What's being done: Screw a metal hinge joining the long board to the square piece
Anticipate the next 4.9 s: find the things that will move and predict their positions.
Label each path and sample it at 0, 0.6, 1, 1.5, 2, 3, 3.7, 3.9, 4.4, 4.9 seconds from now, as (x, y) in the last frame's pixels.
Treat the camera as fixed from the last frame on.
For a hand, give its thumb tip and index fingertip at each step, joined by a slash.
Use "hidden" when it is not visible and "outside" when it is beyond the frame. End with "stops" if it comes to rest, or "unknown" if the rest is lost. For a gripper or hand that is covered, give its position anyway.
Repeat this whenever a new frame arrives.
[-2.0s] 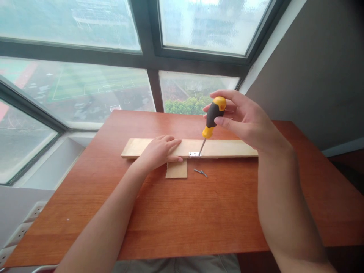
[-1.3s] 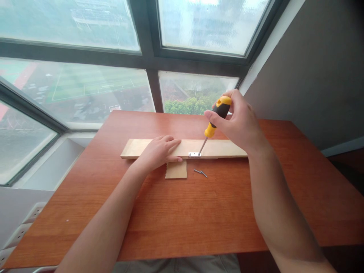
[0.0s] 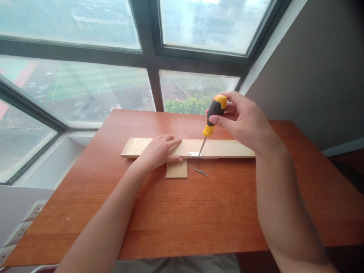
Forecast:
yellow and black screwdriver: (212, 122) (214, 118) (209, 120) (206, 122) (205, 122) (200, 126) (200, 127) (205, 127) stops
right hand: (208, 120)/(212, 104) (212, 114)/(217, 97) (207, 115)/(212, 97) (204, 118)/(209, 100) (203, 120)/(208, 101) (197, 119)/(196, 103) (202, 125)/(197, 100) (192, 124)/(200, 98) (195, 119)/(205, 87) (200, 114)/(202, 96)

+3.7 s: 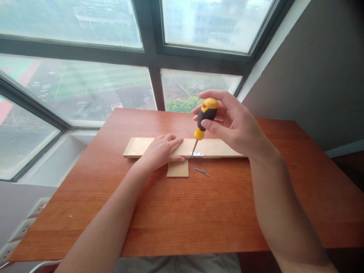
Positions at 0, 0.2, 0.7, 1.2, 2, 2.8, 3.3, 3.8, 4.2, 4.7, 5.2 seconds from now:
right hand: (204, 124)/(200, 99) (195, 123)/(203, 97) (197, 118)/(207, 86) (202, 114)/(205, 95) (202, 116)/(202, 98) (201, 118)/(196, 94) (207, 122)/(200, 94) (203, 121)/(197, 97) (204, 119)/(195, 99) (209, 119)/(203, 100) (204, 119)/(197, 102)

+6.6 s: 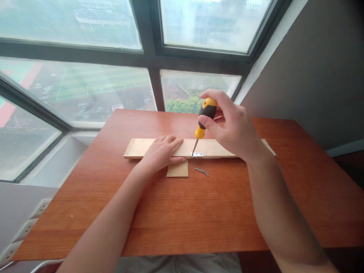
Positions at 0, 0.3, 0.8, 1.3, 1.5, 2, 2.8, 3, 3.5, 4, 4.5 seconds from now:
right hand: (203, 120)/(199, 99) (201, 121)/(194, 96) (203, 117)/(197, 97) (202, 122)/(194, 97) (200, 119)/(197, 98) (200, 120)/(199, 94) (203, 121)/(195, 97) (197, 118)/(198, 99) (197, 121)/(197, 98) (201, 123)/(193, 96) (201, 122)/(195, 92)

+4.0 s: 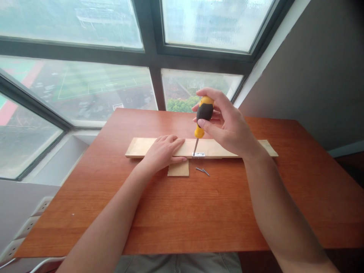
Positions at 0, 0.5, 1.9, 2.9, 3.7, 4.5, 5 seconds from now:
yellow and black screwdriver: (201, 125) (201, 124) (221, 112) (224, 152) (210, 155) (206, 162) (208, 160)
long wooden board: (200, 148) (200, 148) (200, 148) (196, 144) (193, 139) (192, 142) (194, 146)
metal hinge: (198, 155) (198, 155) (198, 155) (198, 155) (192, 145) (191, 148) (193, 154)
left hand: (185, 158)/(185, 141) (186, 158)/(185, 142) (186, 158)/(185, 142) (182, 155)/(180, 139) (178, 149)/(177, 135) (178, 153)/(177, 137) (179, 158)/(179, 142)
right hand: (203, 122)/(195, 95) (202, 121)/(197, 91) (217, 107)/(228, 73) (220, 135)/(222, 122) (205, 157)/(206, 159) (202, 165)/(200, 166) (205, 162)/(205, 165)

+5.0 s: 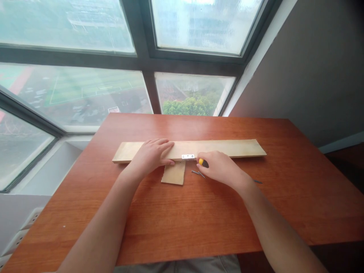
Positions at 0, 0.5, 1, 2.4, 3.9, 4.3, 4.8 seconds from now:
yellow and black screwdriver: (204, 163) (204, 156) (203, 155) (199, 157) (243, 154) (231, 130) (241, 163)
square wooden piece: (173, 173) (173, 173) (177, 170) (189, 175) stops
left hand: (174, 161)/(174, 145) (172, 157)/(172, 141) (175, 174)/(167, 171) (185, 164)/(182, 158) stops
right hand: (201, 165)/(201, 167) (200, 158)/(199, 147) (200, 157)/(199, 147) (197, 158)/(198, 155) (244, 125)/(239, 128) (246, 129)/(238, 132) (238, 166)/(239, 165)

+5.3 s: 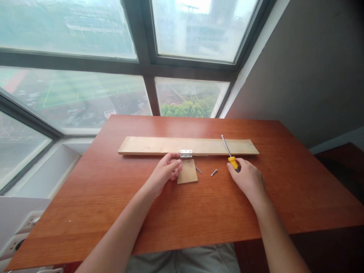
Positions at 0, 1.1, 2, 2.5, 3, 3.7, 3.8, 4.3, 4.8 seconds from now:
left hand: (184, 161)/(181, 157) (183, 161)/(181, 157) (183, 161)/(182, 157) (183, 180)/(176, 164) (185, 180)/(181, 162) (185, 182)/(180, 162) (185, 180)/(180, 158) (192, 172)/(183, 153) (186, 164)/(184, 161)
right hand: (231, 164)/(233, 164) (223, 163)/(226, 156) (192, 159)/(191, 154) (191, 154)/(189, 158) (194, 154)/(191, 156) (193, 155)/(190, 156) stops

